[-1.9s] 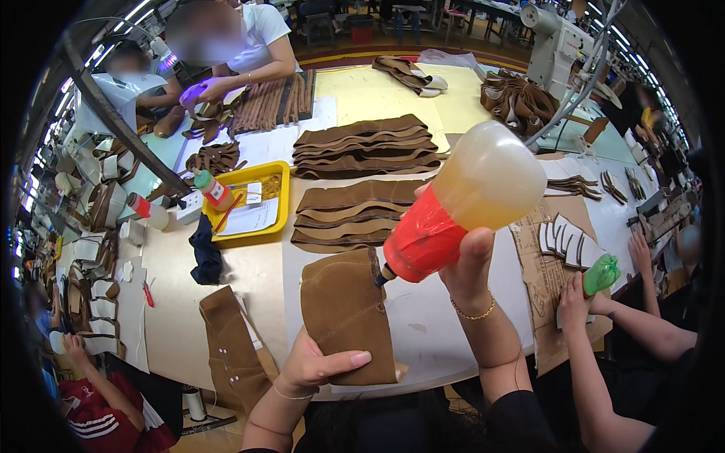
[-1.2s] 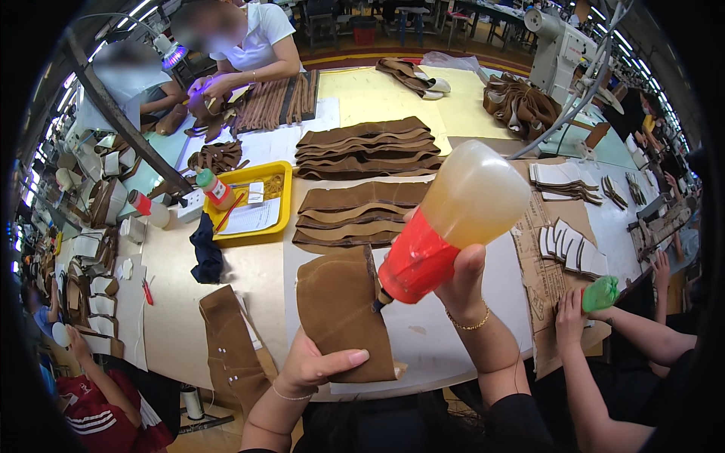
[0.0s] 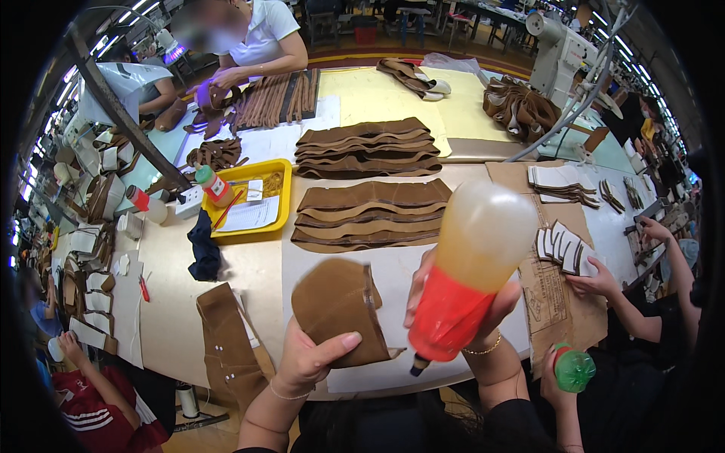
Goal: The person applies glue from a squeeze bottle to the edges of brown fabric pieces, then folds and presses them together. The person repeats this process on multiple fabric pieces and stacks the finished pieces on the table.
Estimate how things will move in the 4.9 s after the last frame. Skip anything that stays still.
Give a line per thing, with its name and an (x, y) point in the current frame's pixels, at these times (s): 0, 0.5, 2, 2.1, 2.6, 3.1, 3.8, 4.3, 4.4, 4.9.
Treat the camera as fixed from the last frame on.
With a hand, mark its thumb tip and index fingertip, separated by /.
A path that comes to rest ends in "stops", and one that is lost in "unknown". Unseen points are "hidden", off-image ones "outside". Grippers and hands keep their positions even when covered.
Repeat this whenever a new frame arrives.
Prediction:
glue squeeze bottle with red tape: (469, 270) (482, 211) (484, 243) (483, 259) (474, 249) (492, 255) (467, 270) (486, 269) stops
long brown fabric piece: (339, 309) (351, 318) (355, 318) (352, 317) (349, 318) (352, 319) (268, 320) (221, 317) (229, 311) (288, 331)
left hand: (356, 340)/(347, 285) (382, 367)/(374, 310) (383, 359)/(375, 310) (382, 357)/(372, 308) (379, 357)/(370, 310) (380, 357)/(372, 308) (194, 312)/(221, 268) (125, 298)/(166, 262) (127, 295)/(171, 261) (194, 339)/(209, 325)
right hand: (534, 289)/(423, 263) (505, 257)/(445, 178) (488, 301)/(438, 210) (498, 312)/(437, 224) (485, 316)/(428, 216) (500, 315)/(440, 229) (484, 261)/(453, 256) (496, 282)/(460, 272) (452, 314)/(418, 286) (400, 301)/(402, 292)

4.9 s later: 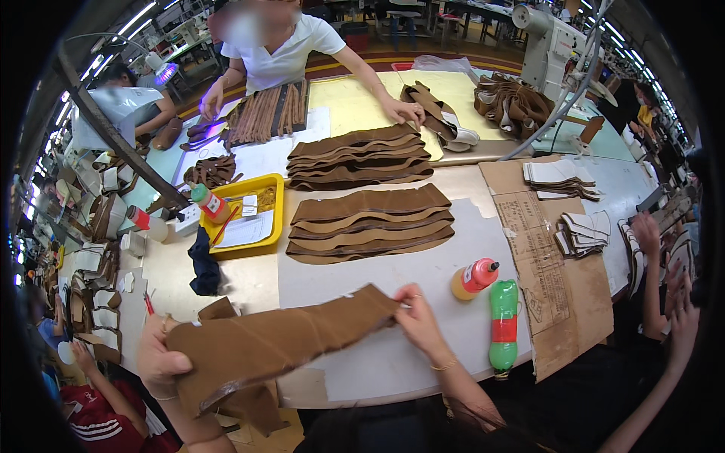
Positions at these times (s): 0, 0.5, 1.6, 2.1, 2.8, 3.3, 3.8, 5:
long brown fabric piece: (281, 342) (362, 331) (358, 179) (372, 188) (376, 199) (377, 200) (377, 184) (363, 273)
left hand: (186, 350)/(203, 338) (283, 326)/(272, 312) (265, 183)/(264, 184) (305, 188)/(299, 188) (309, 199)/(305, 203) (306, 193)/(301, 194) (302, 179)/(301, 175) (262, 286)/(258, 279)
right hand: (396, 309)/(397, 299) (451, 322)/(456, 314) (454, 162)/(453, 148) (452, 167)/(448, 160) (451, 182)/(450, 173) (450, 183)/(452, 176) (461, 170)/(459, 164) (470, 234)/(469, 225)

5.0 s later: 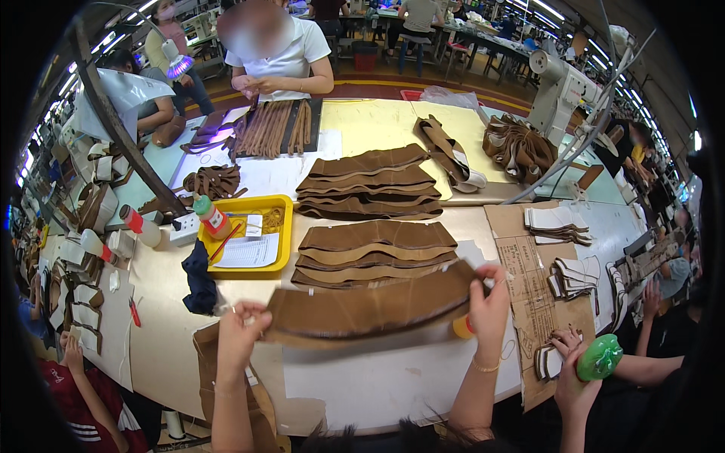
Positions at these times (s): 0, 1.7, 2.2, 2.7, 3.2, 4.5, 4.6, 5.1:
long brown fabric piece: (372, 308) (358, 348) (358, 348) (358, 348) (358, 348) (348, 318) (364, 278) (389, 239)
stack of brown fabric pieces: (375, 255) (380, 263) (379, 259) (376, 260) (384, 276) (384, 291) stops
left hand: (270, 315)/(265, 307) (304, 252)/(293, 252) (307, 248)/(290, 230) (305, 253)/(290, 229) (308, 278)/(289, 257) (251, 331)/(242, 325) (249, 294)/(241, 287) (313, 233)/(306, 229)
right hand: (481, 282)/(481, 274) (451, 247)/(454, 256) (450, 245)/(450, 249) (446, 254)/(451, 252) (464, 259)/(470, 256) (454, 292)/(448, 270) (482, 250)/(475, 230) (471, 226)/(469, 213)

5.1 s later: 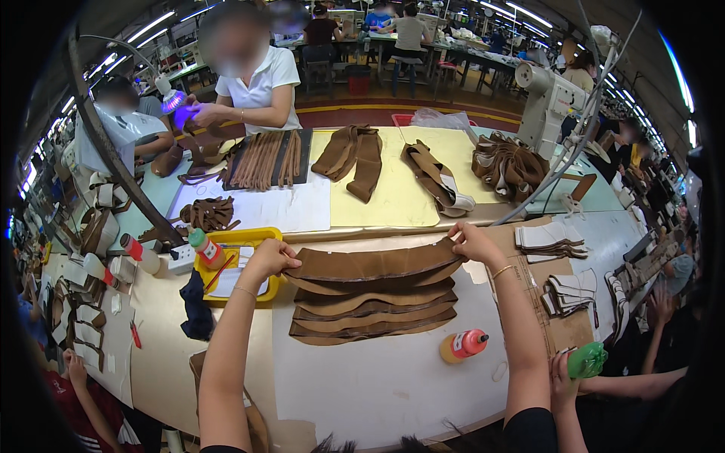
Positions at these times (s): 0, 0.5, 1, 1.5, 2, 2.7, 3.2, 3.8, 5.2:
long brown fabric piece: (374, 267) (368, 265) (368, 270) (366, 269) (367, 268) (367, 267) (368, 265) (372, 248) (339, 278)
stack of brown fabric pieces: (374, 314) (374, 314) (374, 314) (373, 310) (373, 307) (372, 307) (374, 305) (377, 285) (346, 310)
left hand: (299, 264)/(293, 261) (297, 259)/(293, 255) (300, 271)/(296, 260) (290, 300)/(282, 297) (293, 283)/(301, 296) (296, 279)/(300, 289) (297, 277)/(301, 288) (303, 259)/(303, 267) (208, 367)/(201, 372)
right hand: (456, 250)/(453, 237) (439, 249)/(437, 239) (437, 256)/(437, 244) (440, 264)/(450, 278) (437, 267)/(441, 277) (439, 264)/(436, 274) (440, 260)/(439, 267) (444, 246)/(446, 250) (393, 363)/(394, 368)

